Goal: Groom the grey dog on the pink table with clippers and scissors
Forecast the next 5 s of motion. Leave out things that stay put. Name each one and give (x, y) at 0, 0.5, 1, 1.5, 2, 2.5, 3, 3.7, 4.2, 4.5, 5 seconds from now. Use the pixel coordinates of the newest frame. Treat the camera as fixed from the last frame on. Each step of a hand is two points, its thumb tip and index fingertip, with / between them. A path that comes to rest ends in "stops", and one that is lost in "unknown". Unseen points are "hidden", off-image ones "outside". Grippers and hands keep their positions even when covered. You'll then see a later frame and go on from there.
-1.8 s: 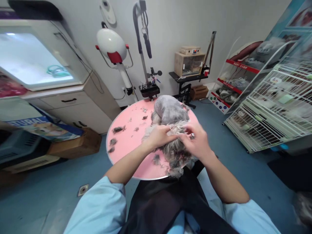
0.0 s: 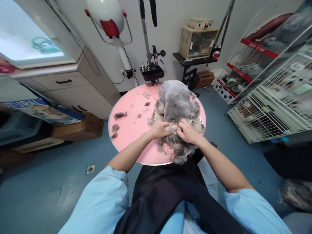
right hand: (177, 129)/(177, 132) (177, 130)/(177, 131) (179, 133)/(178, 135) (178, 131)/(177, 133) (180, 133)/(179, 133) (176, 132)/(177, 132) (179, 132)/(178, 135) (180, 137)/(180, 139) (179, 136)/(179, 138) (178, 132)/(178, 132) (178, 132)/(178, 132)

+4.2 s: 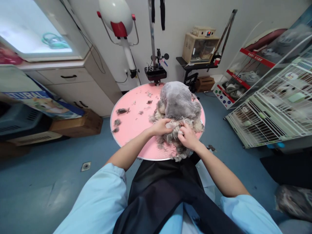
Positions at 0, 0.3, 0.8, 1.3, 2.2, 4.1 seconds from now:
left hand: (173, 130)/(177, 125) (173, 131)/(177, 126) (173, 130)/(177, 125) (173, 130)/(177, 126) (168, 129)/(174, 122) (178, 131)/(184, 127)
right hand: (179, 133)/(179, 135) (178, 129)/(178, 129) (178, 128)/(178, 129) (180, 131)/(179, 132) (204, 122)/(200, 121) (229, 74)/(231, 76)

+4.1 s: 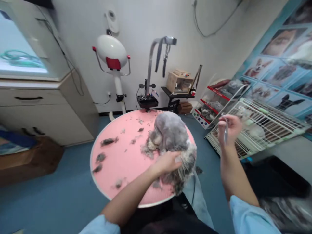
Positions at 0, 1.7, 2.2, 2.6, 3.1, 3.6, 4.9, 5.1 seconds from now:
steel scissor-style forceps: hidden hidden hidden (150, 94) (189, 148) (180, 150) (189, 185) (183, 181)
right hand: (220, 118)/(220, 118) (148, 102)/(143, 96) (146, 100)/(147, 98) (154, 94)/(157, 95) (185, 157)/(186, 149) (174, 160)/(177, 155) (198, 199)/(176, 186) (191, 191)/(174, 186)

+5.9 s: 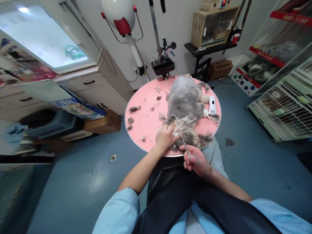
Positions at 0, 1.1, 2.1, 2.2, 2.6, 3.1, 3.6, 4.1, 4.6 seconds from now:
steel scissor-style forceps: (186, 148) (182, 148) (184, 152) (183, 152) (183, 161) (182, 154) (182, 165) (183, 155) (186, 158)
left hand: (180, 134)/(175, 123) (179, 136)/(175, 127) (180, 137)/(176, 129) stops
right hand: (185, 156)/(180, 149) (186, 157)/(176, 150) (185, 162)/(176, 154) (183, 160)/(176, 153) (180, 172)/(176, 159) (177, 162)/(176, 153) (179, 174)/(176, 159) (179, 163)/(176, 155) (185, 169)/(179, 159)

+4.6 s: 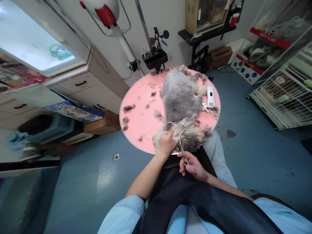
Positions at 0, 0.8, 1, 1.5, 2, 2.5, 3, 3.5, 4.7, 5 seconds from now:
grey dog: (180, 107) (180, 106) (180, 106) (180, 106) (180, 106) (179, 107) (179, 106) (180, 107) (178, 108) (174, 109)
steel scissor-style forceps: (184, 156) (179, 152) (180, 152) (184, 152) (183, 151) (180, 153) (180, 158) (182, 156) (200, 159) hidden
left hand: (179, 136)/(174, 127) (179, 135)/(173, 128) (179, 135)/(173, 128) (179, 135)/(174, 127) (179, 135)/(173, 128) (178, 135)/(174, 128) (180, 137)/(176, 129) (180, 136)/(175, 128) (178, 131)/(178, 140) (180, 131)/(181, 139)
right hand: (183, 168)/(177, 157) (176, 162)/(173, 153) (179, 162)/(174, 153) (194, 162)/(178, 156) (190, 158)/(177, 153) (178, 160)/(173, 152) (175, 167)/(173, 156) (186, 166)/(175, 157) (201, 166)/(197, 160) (199, 137)/(198, 138)

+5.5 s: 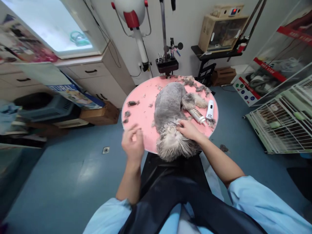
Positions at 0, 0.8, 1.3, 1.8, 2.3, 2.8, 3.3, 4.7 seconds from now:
left hand: (144, 131)/(144, 130) (177, 132)/(174, 124) (180, 140)/(175, 130) (172, 135)/(169, 129) (179, 138)/(174, 130) stops
right hand: (177, 128)/(179, 130) (179, 127)/(182, 131) (176, 133)/(176, 132) (173, 130)/(172, 130) (190, 158)/(184, 148) (188, 157)/(179, 152) (190, 158)/(178, 154) (180, 132)/(178, 133)

